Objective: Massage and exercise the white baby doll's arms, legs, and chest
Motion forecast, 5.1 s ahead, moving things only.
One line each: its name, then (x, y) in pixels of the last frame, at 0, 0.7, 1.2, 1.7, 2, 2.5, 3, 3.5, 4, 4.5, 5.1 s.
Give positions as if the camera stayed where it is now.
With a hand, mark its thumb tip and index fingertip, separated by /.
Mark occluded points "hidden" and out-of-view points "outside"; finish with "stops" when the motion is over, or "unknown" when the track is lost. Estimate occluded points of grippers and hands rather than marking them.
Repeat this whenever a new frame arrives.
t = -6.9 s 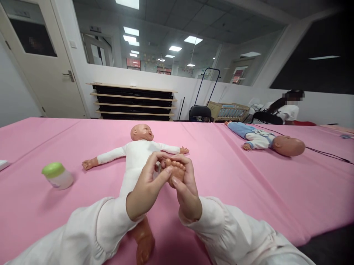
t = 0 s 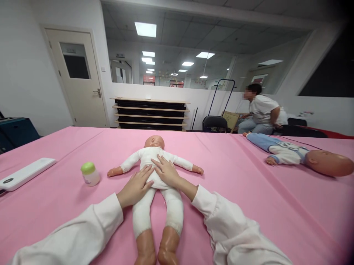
small bottle with green cap: (90, 174) (110, 175) (124, 176) (107, 175) (97, 174) stops
right hand: (154, 166)/(150, 159) (135, 157)/(125, 159) unknown

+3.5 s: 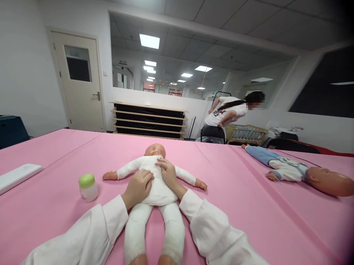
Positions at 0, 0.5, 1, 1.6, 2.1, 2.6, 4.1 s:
left hand: (150, 179)/(154, 179) (154, 179)/(159, 173) (156, 185)/(162, 186) (157, 191)/(162, 192) (152, 181)/(156, 181) (160, 176)/(162, 171) (140, 168)/(139, 161)
right hand: (162, 166)/(155, 163) (160, 164)/(155, 157) (157, 169)/(148, 167) (161, 168)/(153, 166) (164, 165)/(160, 160) (159, 173)/(152, 161) (175, 172)/(172, 166)

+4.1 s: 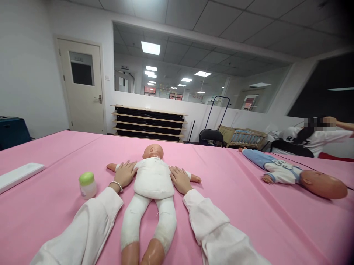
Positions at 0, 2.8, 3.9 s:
left hand: (137, 168)/(137, 162) (149, 169)/(150, 173) (149, 177)/(152, 180)
right hand: (171, 173)/(168, 167) (158, 173)/(156, 170) (160, 178)/(158, 179)

